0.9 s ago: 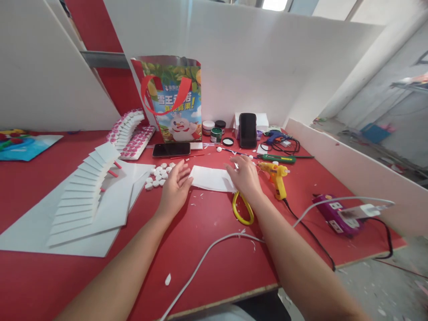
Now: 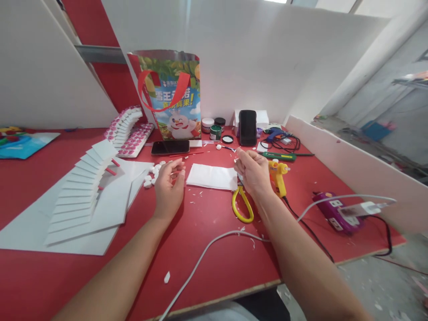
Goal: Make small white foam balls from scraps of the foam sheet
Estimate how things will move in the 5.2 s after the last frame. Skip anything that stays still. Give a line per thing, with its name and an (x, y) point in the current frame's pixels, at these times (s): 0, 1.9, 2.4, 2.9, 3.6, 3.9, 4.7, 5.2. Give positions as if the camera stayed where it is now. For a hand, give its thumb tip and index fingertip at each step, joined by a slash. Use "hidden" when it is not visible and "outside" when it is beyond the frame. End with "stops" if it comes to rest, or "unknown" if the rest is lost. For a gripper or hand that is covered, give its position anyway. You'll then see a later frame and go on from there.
stack of white tissues: (212, 177) (212, 177) (212, 177) (212, 177) (211, 175) (212, 174) (208, 170) (204, 167)
single white tissue sheet: hidden hidden hidden hidden hidden (211, 173) (200, 176) (201, 181)
right hand: (237, 148)/(249, 167) (226, 166)/(223, 166) (225, 167)/(222, 167) (227, 168)/(223, 168) (225, 170)/(223, 171) (224, 171)/(222, 173) (213, 171)/(216, 174) (221, 156)/(225, 160)

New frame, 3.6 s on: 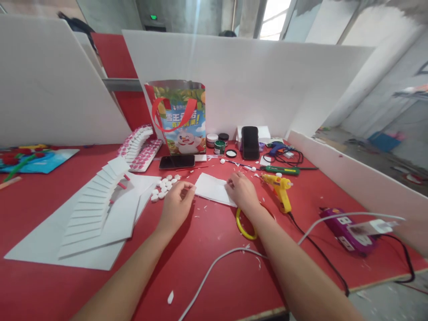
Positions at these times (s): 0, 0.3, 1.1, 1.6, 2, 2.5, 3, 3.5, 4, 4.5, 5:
single white tissue sheet: hidden (214, 187) (204, 191) (205, 196) (211, 195) (214, 199) (220, 207) (219, 207) (221, 211) (221, 207) (226, 217)
left hand: (195, 186)/(194, 190) (199, 183)/(197, 193) (193, 184)/(192, 184) (197, 187)/(197, 189) (197, 186)/(198, 188) (195, 188)/(197, 184) (195, 194)/(200, 196) (197, 188)/(204, 183) (205, 191)/(205, 199) (206, 195)/(205, 196) (207, 203)/(212, 202)
right hand: (228, 184)/(226, 184) (227, 185)/(225, 187) (216, 186)/(219, 188) (224, 172)/(228, 175) (209, 191)/(217, 186) (216, 188)/(212, 182) (214, 186)/(213, 191) (211, 197)/(219, 195) (209, 203)/(219, 199) (215, 199)/(220, 196) (210, 190)/(204, 207)

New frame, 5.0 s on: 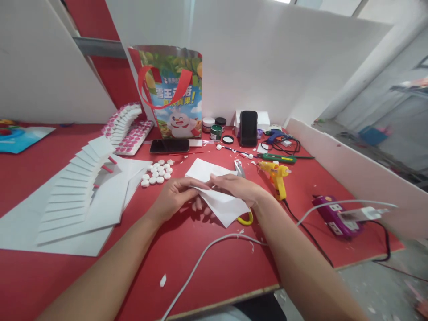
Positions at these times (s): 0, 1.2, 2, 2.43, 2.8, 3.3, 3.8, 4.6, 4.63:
single white tissue sheet: (222, 204) (222, 211) (230, 209) (232, 208) (204, 186) (201, 187) (204, 183) (203, 189) (203, 188)
left hand: (202, 189)/(207, 189) (205, 185)/(202, 188) (205, 186)/(204, 185) (204, 182)/(202, 187) (206, 180)/(202, 194) (206, 186)/(201, 196) (201, 181)/(201, 178) (205, 183)/(201, 187) (205, 183)/(201, 187)
right hand: (206, 175)/(199, 194) (203, 181)/(201, 196) (199, 185)/(205, 196) (203, 184)/(205, 196) (205, 185)/(211, 196) (205, 188)/(208, 195) (201, 178)/(211, 195) (201, 184)/(212, 197) (201, 184)/(212, 197)

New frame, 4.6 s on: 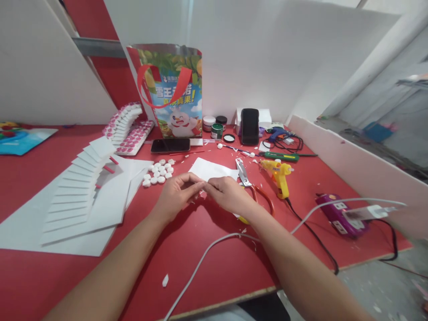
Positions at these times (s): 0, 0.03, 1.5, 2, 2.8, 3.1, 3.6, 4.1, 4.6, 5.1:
single white tissue sheet: (204, 188) (204, 188) (204, 184) (232, 211) (204, 186) (236, 215) (201, 184) (228, 213) (223, 209) (225, 207)
left hand: (207, 182)/(203, 186) (206, 182)/(203, 186) (207, 184)/(205, 184) (204, 183)/(204, 184) (206, 192)/(200, 200) (206, 194)/(202, 200) (199, 183)/(200, 195) (203, 183)/(200, 195) (194, 191)/(199, 192) (205, 185)/(209, 180)
right hand: (203, 184)/(213, 196) (202, 184)/(213, 196) (207, 183)/(208, 193) (208, 182)/(210, 192) (209, 190)/(212, 199) (208, 189)/(214, 198) (208, 189)/(205, 192) (207, 184)/(210, 190) (202, 183)/(210, 187) (205, 180)/(211, 184)

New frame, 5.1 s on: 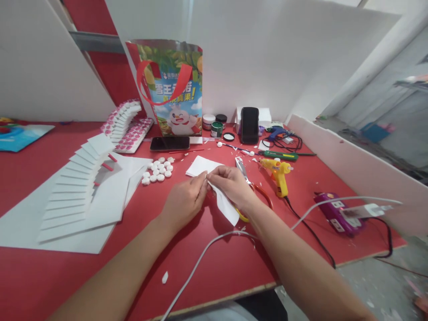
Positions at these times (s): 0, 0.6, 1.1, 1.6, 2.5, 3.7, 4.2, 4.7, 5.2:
single white tissue sheet: (225, 205) (224, 203) (226, 207) (225, 203) (221, 196) (224, 205) (225, 202) (221, 201) (224, 193)
left hand: (205, 183)/(208, 178) (201, 180)/(203, 187) (198, 185)/(202, 177) (199, 187)/(208, 175) (201, 178)/(206, 181) (201, 179)/(206, 183) (202, 180)/(208, 175) (200, 178)/(206, 180) (201, 178)/(206, 180)
right hand: (205, 178)/(210, 182) (204, 177)/(209, 180) (207, 178)/(212, 184) (207, 181)/(211, 183) (209, 170)/(210, 177) (207, 177)/(208, 180) (204, 175)/(208, 177) (204, 176)/(207, 179) (205, 172)/(201, 176)

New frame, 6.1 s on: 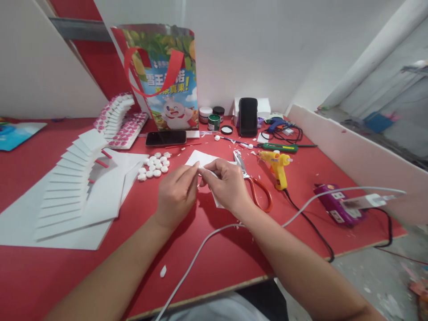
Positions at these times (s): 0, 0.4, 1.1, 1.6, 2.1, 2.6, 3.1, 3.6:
single white tissue sheet: (216, 199) (216, 192) (218, 185) (219, 184) (212, 178) (213, 181) (212, 179) (202, 169)
right hand: (200, 168)/(203, 176) (202, 171)/(202, 177) (205, 167)/(198, 171) (199, 168)/(199, 166) (201, 170)/(207, 178) (201, 169)/(205, 173) (211, 149)/(205, 164) (202, 170)/(204, 180)

